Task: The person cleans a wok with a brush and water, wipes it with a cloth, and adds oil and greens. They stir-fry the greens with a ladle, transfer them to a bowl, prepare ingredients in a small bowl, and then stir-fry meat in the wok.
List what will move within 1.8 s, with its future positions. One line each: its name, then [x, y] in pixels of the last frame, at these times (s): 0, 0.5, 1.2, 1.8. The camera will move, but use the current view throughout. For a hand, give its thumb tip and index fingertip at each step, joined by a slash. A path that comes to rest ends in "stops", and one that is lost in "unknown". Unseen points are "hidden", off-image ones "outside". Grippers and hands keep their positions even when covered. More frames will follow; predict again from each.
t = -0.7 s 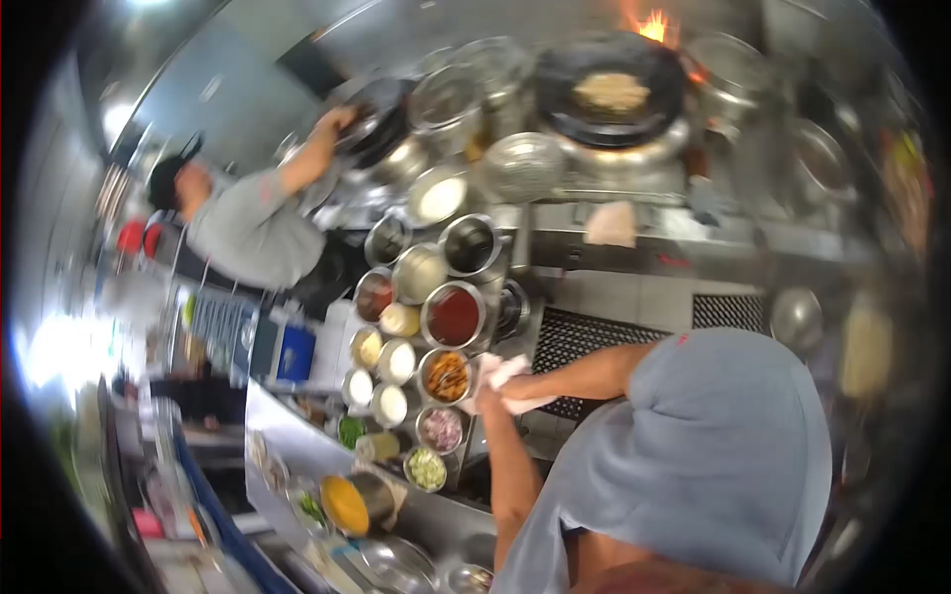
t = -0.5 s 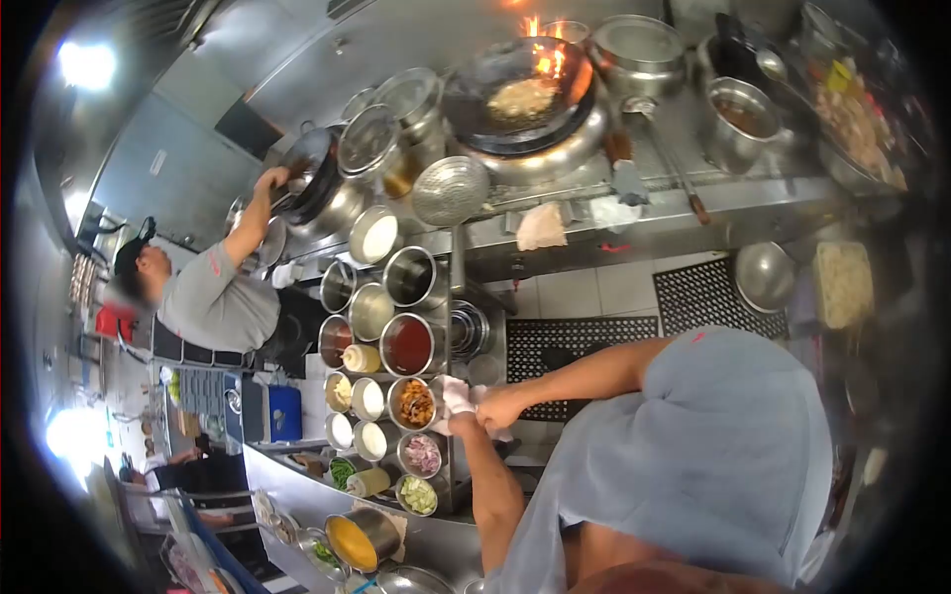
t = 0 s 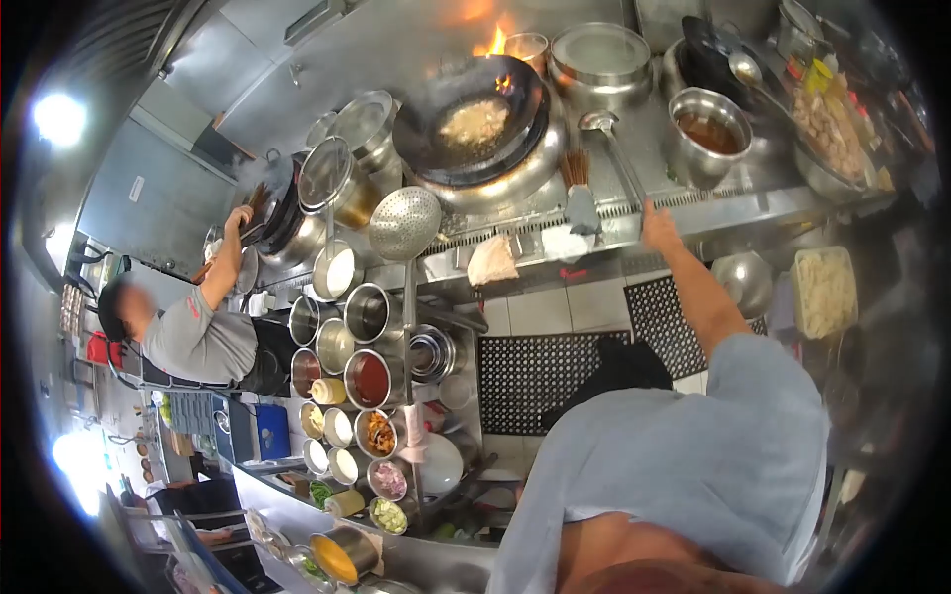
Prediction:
long-handled metal ladle: [623, 165] [543, 87] [480, 138] [505, 104]
left hand: [533, 484]/[524, 480] [552, 433]/[546, 433] [556, 456]/[556, 462] [499, 444]/[501, 448]
right hand: [646, 226]/[651, 199] [583, 127]/[576, 118] [541, 177]/[526, 158] [542, 141]/[540, 140]

